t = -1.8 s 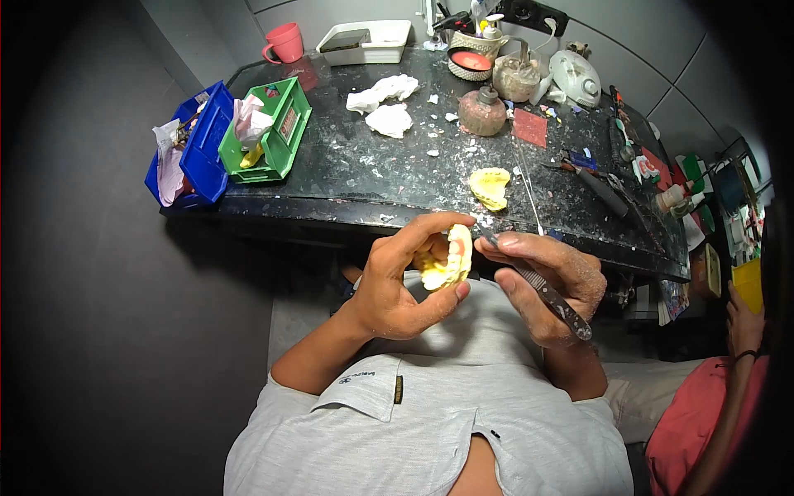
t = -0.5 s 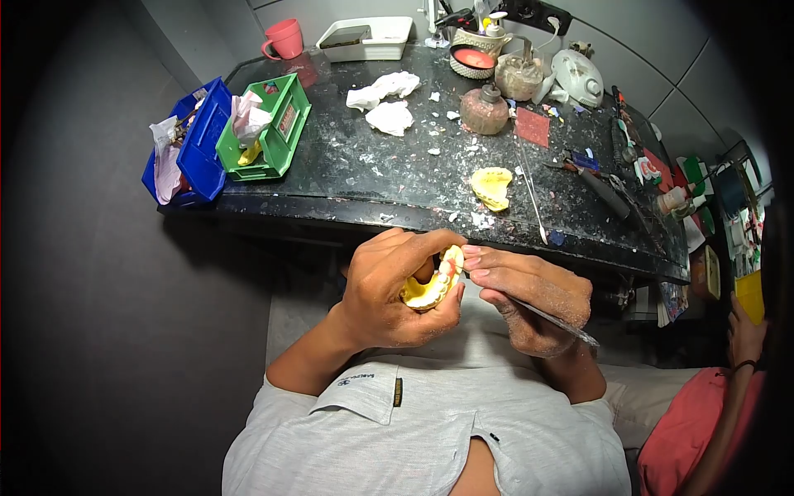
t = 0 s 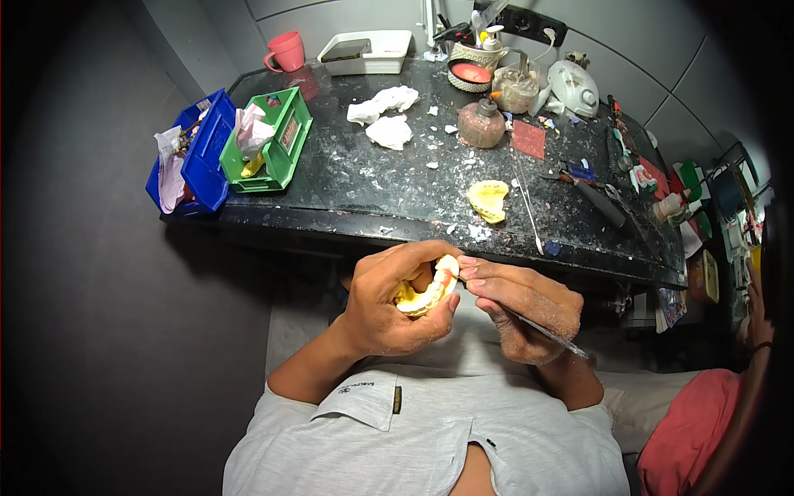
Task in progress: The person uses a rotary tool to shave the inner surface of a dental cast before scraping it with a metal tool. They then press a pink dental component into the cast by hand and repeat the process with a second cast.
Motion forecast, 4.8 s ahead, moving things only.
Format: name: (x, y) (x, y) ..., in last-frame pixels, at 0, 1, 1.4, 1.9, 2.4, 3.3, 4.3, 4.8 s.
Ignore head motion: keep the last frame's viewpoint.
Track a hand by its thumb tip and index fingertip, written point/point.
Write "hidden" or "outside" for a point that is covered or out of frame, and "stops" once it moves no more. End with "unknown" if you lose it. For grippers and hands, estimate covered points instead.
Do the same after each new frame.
yellow U-shaped lower dental cast: (429, 290) (431, 288) (435, 287) (447, 253) (459, 257) (458, 271) (453, 266) (459, 262)
flat-handled metal scraping knife: (527, 321) (534, 318) (538, 320) (507, 262) (488, 277) (486, 301) (470, 292) (466, 283)
small pink denture piece: (444, 277) (445, 275) (449, 271) (456, 236) hidden hidden hidden hidden
left hand: (447, 294)/(453, 250) (449, 293)/(452, 247) (451, 286)/(453, 239) (474, 275)/(444, 222) (488, 284)/(451, 225) (484, 292)/(453, 244) (482, 287)/(451, 248) (476, 275)/(452, 241)
right hand: (475, 300)/(471, 282) (478, 298)/(476, 283) (484, 294)/(482, 276) (489, 249)/(480, 236) (465, 253)/(476, 237) (467, 264)/(472, 241) stops

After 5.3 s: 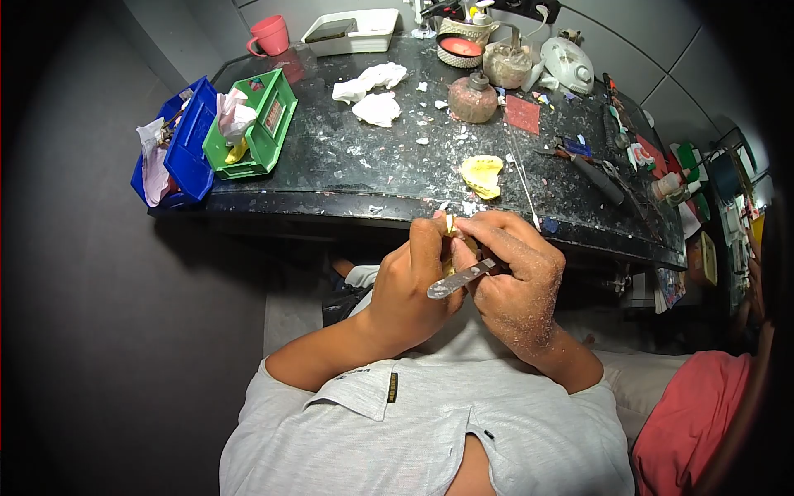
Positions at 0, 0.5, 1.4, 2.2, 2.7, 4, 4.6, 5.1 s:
yellow U-shaped lower dental cast: (450, 236) (452, 235) (436, 252) (432, 284) (434, 263) (432, 260) stops
flat-handled metal scraping knife: (465, 275) (471, 274) (549, 207) (548, 195) stops
small pink denture piece: hidden hidden (459, 232) (466, 281) stops
left hand: (464, 252)/(445, 220) (474, 255)/(445, 223) (458, 278)/(452, 208) (447, 316)/(451, 223) (448, 297)/(451, 216) (446, 299)/(449, 217) (451, 290)/(447, 213) (451, 287)/(445, 215)
right hand: (459, 244)/(462, 217) (461, 243)/(466, 215) (526, 211)/(538, 197) (467, 309)/(468, 266) (466, 290)/(463, 268) (460, 295)/(463, 274) stops

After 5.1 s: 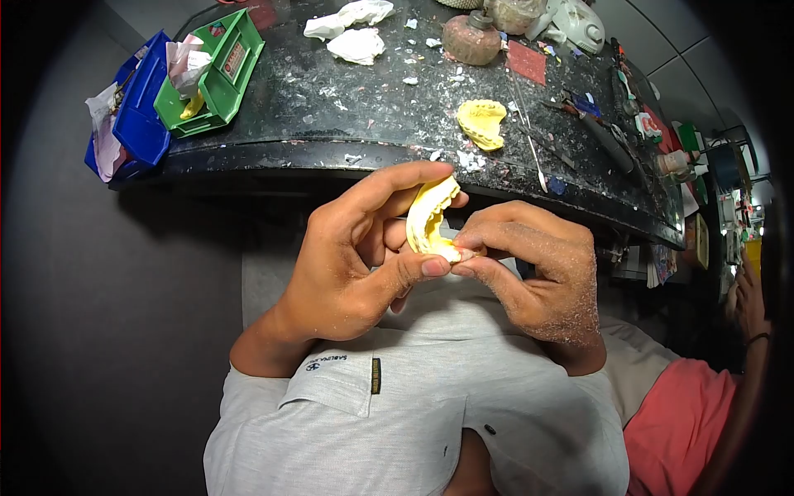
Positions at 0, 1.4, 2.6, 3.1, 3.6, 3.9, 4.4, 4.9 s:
yellow U-shaped lower dental cast: (432, 224) (371, 131) (382, 132) stops
small pink denture piece: (463, 250) (551, 211) (497, 221) (490, 214) (485, 219) (483, 218) (486, 215) (484, 205)
left hand: (453, 265)/(443, 167) (383, 146)/(361, 92) (468, 227)/(478, 209) (466, 227)/(475, 197) (474, 225)/(479, 206) (476, 224)/(479, 207) (473, 228)/(475, 208) (468, 221)/(471, 204)
right hand: (460, 269)/(463, 241) (578, 210)/(537, 209) (482, 243)/(498, 212) (501, 230)/(496, 201) (499, 222)/(486, 209) (499, 220)/(485, 206) (500, 221)/(487, 208) (493, 216)/(482, 196)

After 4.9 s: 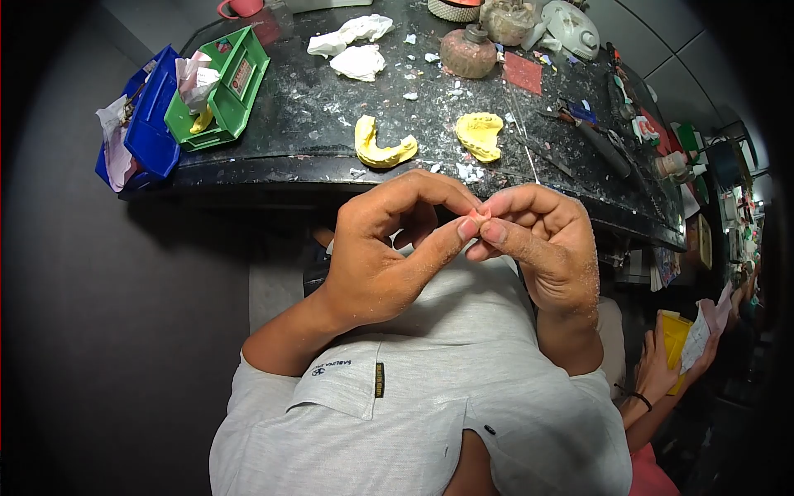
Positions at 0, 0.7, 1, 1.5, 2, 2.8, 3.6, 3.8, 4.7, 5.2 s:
small pink denture piece: (480, 215) (477, 214) (476, 218) (478, 225) (475, 226) (472, 237) (465, 228) (466, 226) (465, 212) (464, 209)
left hand: (465, 230)/(467, 214) (460, 226)/(465, 200) (464, 229)/(471, 204) (462, 230)/(466, 210) (464, 236)/(464, 213) (463, 241)/(466, 216) (462, 236)/(461, 198) (457, 235)/(453, 194) (460, 231)/(469, 198) (459, 224)/(465, 203)
right hand: (489, 224)/(478, 206) (492, 220)/(478, 209) (491, 218)/(473, 214) (487, 227)/(470, 222) (484, 229)/(469, 223) (483, 237)/(467, 232) (476, 239)/(470, 224) (473, 240)/(476, 220) (478, 222)/(482, 204) (473, 226)/(484, 209)

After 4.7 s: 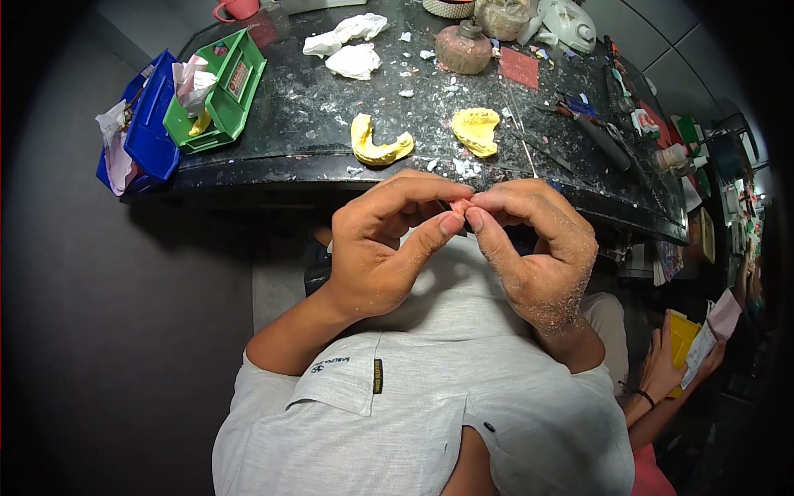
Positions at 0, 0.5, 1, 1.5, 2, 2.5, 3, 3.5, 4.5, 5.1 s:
yellow U-shaped lower dental cast: (378, 145) (378, 145) (378, 145) (378, 145) (378, 145) (378, 145) (378, 145) (407, 193) (407, 206) (410, 211)
small pink denture piece: (460, 207) (458, 204) (453, 209) (458, 215) (453, 204) (458, 204) (464, 195) (437, 202) (440, 217) (439, 223)
left hand: (455, 226)/(463, 193) (454, 219)/(460, 198) (449, 211)/(457, 198) (452, 221)/(459, 199) (448, 209)/(456, 190) (450, 208)/(453, 188) (398, 170)/(365, 110) (426, 225)/(424, 139) (425, 239)/(414, 156) (424, 246)/(417, 164)
right hand: (473, 216)/(477, 199) (468, 221)/(478, 203) (466, 226)/(477, 206) (470, 239)/(477, 216) (468, 227)/(476, 195) (461, 221)/(463, 191) (465, 207)/(463, 182) (445, 211)/(436, 190) (436, 241)/(439, 204) (438, 243)/(441, 210)

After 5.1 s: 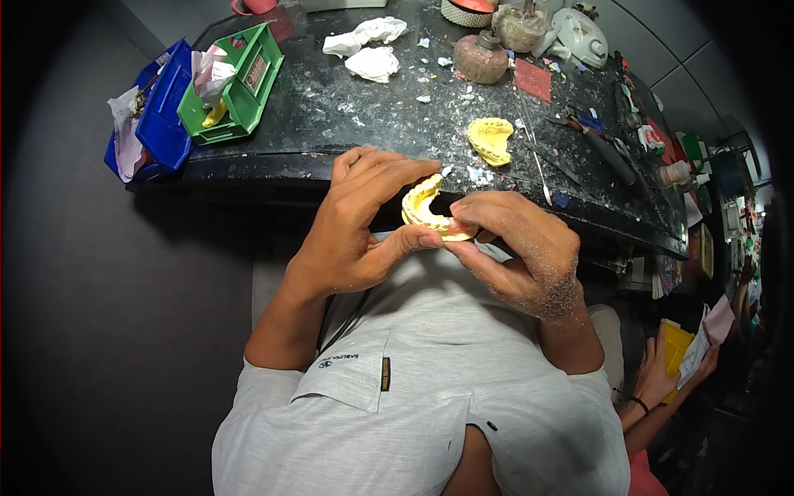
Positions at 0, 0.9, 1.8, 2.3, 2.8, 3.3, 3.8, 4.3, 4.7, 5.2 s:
yellow U-shaped lower dental cast: (429, 215) (433, 239) (439, 243) (433, 239) (434, 242) (427, 232) (431, 235) (446, 233) (387, 161) (372, 153)
small pink denture piece: (455, 228) (455, 248) (457, 251) (473, 246) (456, 253) (455, 244) (458, 250) (460, 250) (428, 204) (396, 161)
left hand: (440, 250)/(435, 169) (447, 274)/(456, 182) (448, 280)/(459, 191) (442, 283)/(451, 188) (444, 288)/(451, 187) (439, 269)/(434, 184) (440, 269)/(437, 189) (450, 270)/(441, 179) (397, 177)/(375, 120) (385, 164)/(363, 116)
right hand: (453, 247)/(459, 215) (463, 265)/(454, 240) (464, 268)/(458, 245) (472, 261)/(467, 235) (462, 274)/(457, 244) (451, 269)/(459, 232) (454, 266)/(460, 230) (474, 274)/(472, 223) (616, 231)/(643, 185) (705, 334)/(723, 297)

